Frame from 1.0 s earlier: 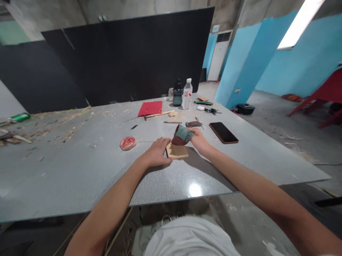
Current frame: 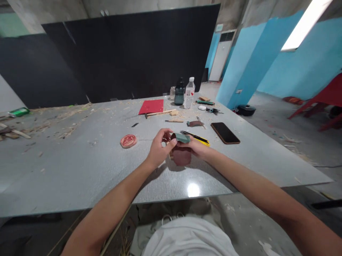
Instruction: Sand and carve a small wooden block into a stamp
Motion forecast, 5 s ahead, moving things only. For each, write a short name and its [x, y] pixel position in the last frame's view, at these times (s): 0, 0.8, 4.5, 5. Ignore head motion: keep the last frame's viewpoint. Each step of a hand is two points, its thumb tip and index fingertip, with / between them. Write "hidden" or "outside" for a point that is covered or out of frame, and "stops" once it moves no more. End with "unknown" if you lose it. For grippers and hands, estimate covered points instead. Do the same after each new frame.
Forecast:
green-backed maroon sandpaper: [181, 149] [172, 158] [179, 156] [178, 156]
left hand: [175, 139]/[173, 133] [171, 141]/[170, 144] [173, 140]/[171, 138] [173, 140]/[171, 138]
right hand: [176, 145]/[176, 141] [177, 136]/[178, 139] unknown

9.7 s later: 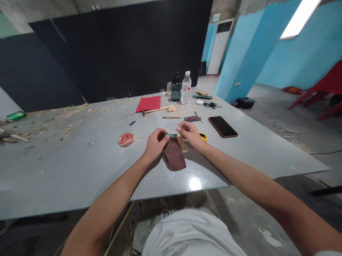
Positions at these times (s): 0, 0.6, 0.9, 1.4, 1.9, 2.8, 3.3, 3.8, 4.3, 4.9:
right hand: [175, 128]/[180, 129] [171, 134]/[172, 133] [171, 136]/[172, 138] [170, 138]/[171, 137] [171, 136]/[173, 138] [170, 137]/[173, 137] stops

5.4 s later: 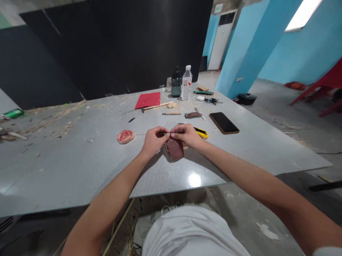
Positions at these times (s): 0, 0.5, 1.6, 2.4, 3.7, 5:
green-backed maroon sandpaper: [175, 146] [174, 144] [174, 144] [174, 144] [175, 125] [173, 137]
small flat wooden block: [184, 146] [184, 146] [184, 146] [184, 146] [175, 141] [173, 144]
left hand: [170, 134]/[169, 134] [170, 134]/[169, 134] [170, 132]/[170, 135] [171, 135]/[172, 137] [174, 145]/[169, 129] [176, 152]/[168, 139]
right hand: [170, 136]/[171, 134] [171, 135]/[171, 133] [170, 137]/[170, 134] [171, 138]/[170, 137] [180, 126]/[175, 123] [183, 144]/[174, 140]

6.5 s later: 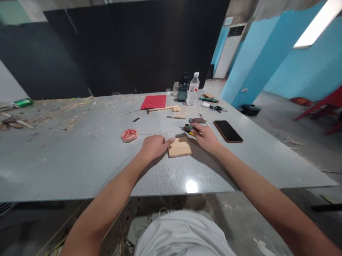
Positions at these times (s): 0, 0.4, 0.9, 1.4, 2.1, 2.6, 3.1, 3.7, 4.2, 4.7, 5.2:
small flat wooden block: [180, 146] [180, 148] [180, 147] [180, 148] [177, 142] [178, 144] [177, 143] [175, 151] [173, 150] [173, 145] [171, 146]
left hand: [174, 138]/[163, 147] [174, 145]/[177, 143] [175, 147]/[176, 148] [178, 147]/[175, 143] [179, 150]/[173, 140] [178, 149]/[180, 145] [180, 150]/[177, 141] [175, 151]/[171, 148] [177, 162]/[170, 146] [182, 154]/[169, 142] [176, 147]/[169, 137]

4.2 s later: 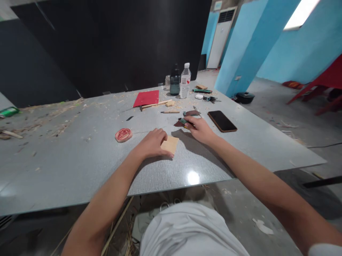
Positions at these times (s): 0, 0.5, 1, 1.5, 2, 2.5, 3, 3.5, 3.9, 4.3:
green-backed maroon sandpaper: [181, 122] [181, 123] [180, 123] [180, 124] [180, 125] [179, 125] [171, 135] [170, 139] [169, 139] [166, 141]
small flat wooden block: [169, 146] [169, 141] [167, 142] [173, 140] [173, 139] [173, 139] [170, 140] [171, 140] stops
left hand: [174, 157]/[165, 142] [178, 149]/[165, 138] [172, 143]/[164, 133] [173, 150]/[165, 138] [173, 150]/[167, 134] [173, 147]/[169, 135] [172, 148]/[168, 131] stops
right hand: [186, 124]/[180, 123] [185, 125]/[179, 123] [185, 125]/[179, 123] [185, 126]/[178, 125] [184, 126]/[178, 125] [184, 127]/[178, 126] [179, 140]/[170, 140] [179, 142]/[171, 141] [179, 143]/[170, 141] [175, 142]/[168, 141]

